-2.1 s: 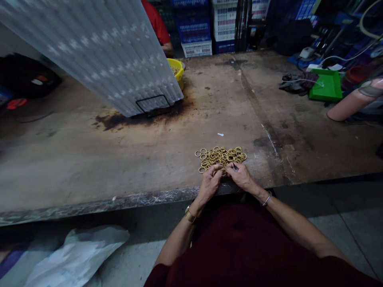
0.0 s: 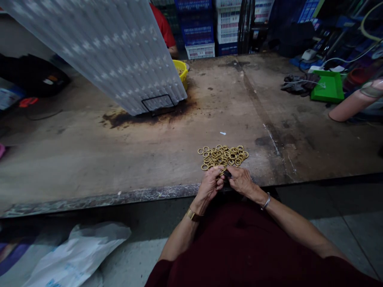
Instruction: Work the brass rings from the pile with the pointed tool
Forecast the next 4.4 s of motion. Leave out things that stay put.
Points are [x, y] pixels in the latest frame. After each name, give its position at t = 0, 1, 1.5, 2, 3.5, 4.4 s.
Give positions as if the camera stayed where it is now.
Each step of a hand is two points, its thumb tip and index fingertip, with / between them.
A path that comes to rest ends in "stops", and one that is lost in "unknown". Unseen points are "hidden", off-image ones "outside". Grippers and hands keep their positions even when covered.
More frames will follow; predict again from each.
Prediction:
small black pointed tool: [227, 174] [233, 157] [236, 157] [236, 162] [250, 161] [243, 163]
bunch of brass rings: [221, 174] [210, 177] [216, 177] [225, 168] [216, 178] [220, 179]
left hand: [224, 168]/[223, 168] [213, 168]/[215, 169] [221, 167]/[221, 168] [227, 164]/[226, 167] [221, 167]/[221, 173] [227, 171]/[224, 169]
right hand: [230, 177]/[226, 175] [232, 159]/[231, 154] [235, 158]/[232, 156] [228, 162]/[230, 165] [246, 161]/[244, 162] [237, 164]/[236, 165]

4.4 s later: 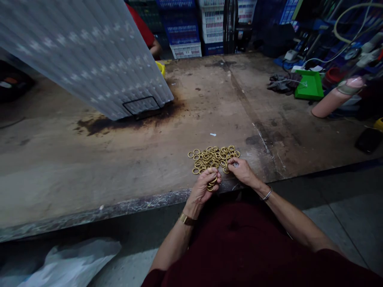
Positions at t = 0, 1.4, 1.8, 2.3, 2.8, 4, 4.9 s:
small black pointed tool: [235, 163] [227, 166] [225, 174] [224, 173] [224, 174] [231, 168] [241, 179]
bunch of brass rings: [212, 183] [219, 179] [219, 179] [219, 181] [219, 183] [207, 175] [207, 175]
left hand: [218, 174]/[216, 172] [223, 172]/[221, 174] [221, 170]/[219, 174] [222, 173]/[219, 176] [222, 175]/[219, 178] [230, 194]/[230, 194] [231, 186]/[232, 184]
right hand: [229, 165]/[228, 167] [220, 167]/[224, 172] [224, 175]/[222, 176] [228, 176]/[223, 174] [227, 177]/[223, 175] [230, 171]/[229, 166] [232, 180]/[233, 182]

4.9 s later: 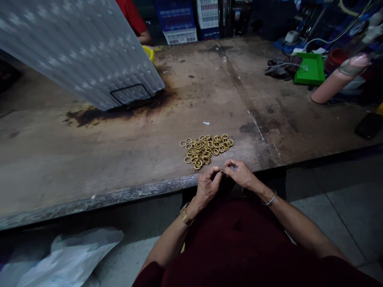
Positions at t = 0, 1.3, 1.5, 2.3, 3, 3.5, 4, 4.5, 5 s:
small black pointed tool: [233, 167] [230, 153] [222, 151] [229, 156] [227, 164] [229, 164] [222, 170] [225, 154] [218, 151]
bunch of brass rings: [221, 170] [220, 173] [216, 174] [219, 165] [218, 168] [217, 169] [217, 169] [217, 173] [208, 180]
left hand: [222, 173]/[223, 172] [221, 173]/[220, 178] [218, 172]/[217, 175] [220, 170]/[221, 162] [219, 167]/[219, 174] [219, 169]/[218, 172] [218, 168]/[218, 174] [217, 173]/[218, 179] [211, 169]/[212, 173]
right hand: [223, 168]/[225, 170] [230, 157]/[226, 152] [223, 153]/[220, 145] [222, 164]/[224, 164] [219, 165]/[222, 170] [220, 165]/[220, 169] [224, 172]/[221, 174] [225, 158]/[224, 155] [218, 155]/[219, 150]

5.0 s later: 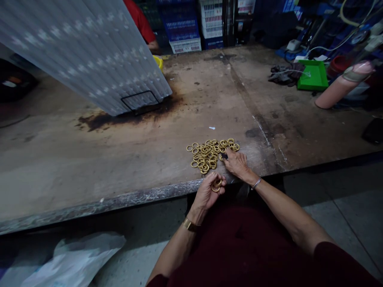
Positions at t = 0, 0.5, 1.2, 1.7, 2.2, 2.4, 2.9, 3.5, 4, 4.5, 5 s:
small black pointed tool: [224, 155] [229, 170] [233, 165] [226, 174] [225, 174] [230, 162] [225, 144] [225, 146] [226, 147] [226, 148] [233, 152]
bunch of brass rings: [216, 185] [221, 174] [223, 174] [222, 174] [221, 176] [226, 179] [213, 185] [213, 185] [212, 185] [214, 183] [217, 171]
left hand: [219, 173]/[220, 178] [223, 170]/[221, 174] [224, 172]/[223, 176] [223, 171]/[221, 177] [223, 175]/[222, 181] [225, 178]/[225, 182] [218, 175]/[217, 174] [218, 177]/[219, 174] [216, 172]/[213, 177] [220, 170]/[215, 176] [221, 165]/[218, 162]
right hand: [224, 159]/[225, 155] [224, 170]/[225, 171] [226, 167]/[227, 173] [226, 175]/[224, 177] [228, 176]/[224, 176] [231, 165]/[228, 162] [224, 146]/[223, 142] [225, 148]/[224, 145] [228, 150]/[225, 146] [226, 151]/[224, 147] [230, 154]/[229, 155]

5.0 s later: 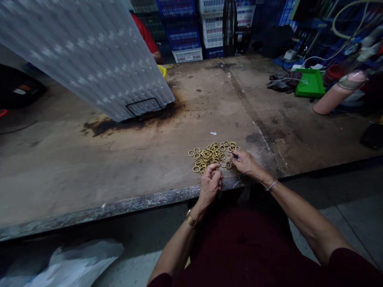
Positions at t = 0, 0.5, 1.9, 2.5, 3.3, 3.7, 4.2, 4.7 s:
small black pointed tool: [235, 156] [239, 165] [234, 167] [228, 175] [240, 161] [231, 165] [232, 167] [231, 172]
bunch of brass rings: [219, 175] [225, 171] [224, 173] [223, 175] [220, 181] [214, 185] [216, 184] [220, 178]
left hand: [223, 170]/[220, 166] [227, 172]/[227, 171] [227, 172]/[226, 176] [225, 171]/[223, 174] [223, 176]/[221, 180] [219, 175]/[219, 173] stops
right hand: [231, 158]/[230, 160] [228, 172]/[231, 173] [226, 168]/[227, 171] [230, 177]/[225, 175] [238, 164]/[236, 160] [229, 167]/[229, 162] [230, 169]/[228, 168] [223, 173]/[226, 177]

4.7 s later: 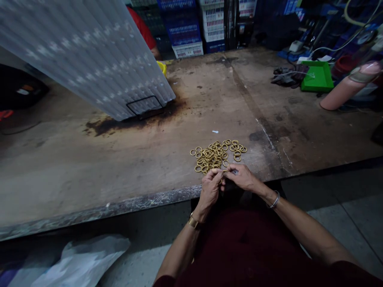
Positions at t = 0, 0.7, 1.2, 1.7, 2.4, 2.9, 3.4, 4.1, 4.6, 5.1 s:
small black pointed tool: [234, 171] [235, 168] [234, 168] [234, 167] [235, 164] [229, 175] [237, 161] [239, 156] [238, 161] [235, 165]
bunch of brass rings: [222, 178] [223, 179] [223, 180] [223, 181] [223, 181] [223, 181] [219, 185] [215, 184] [218, 176] [223, 175]
right hand: [225, 173]/[228, 177] [226, 168]/[229, 171] [226, 169]/[228, 173] [225, 168]/[227, 174] [226, 167]/[229, 173] [230, 178]/[226, 179] [237, 165]/[234, 162] [237, 159]/[238, 156] [231, 165]/[233, 167] [227, 173]/[229, 173]

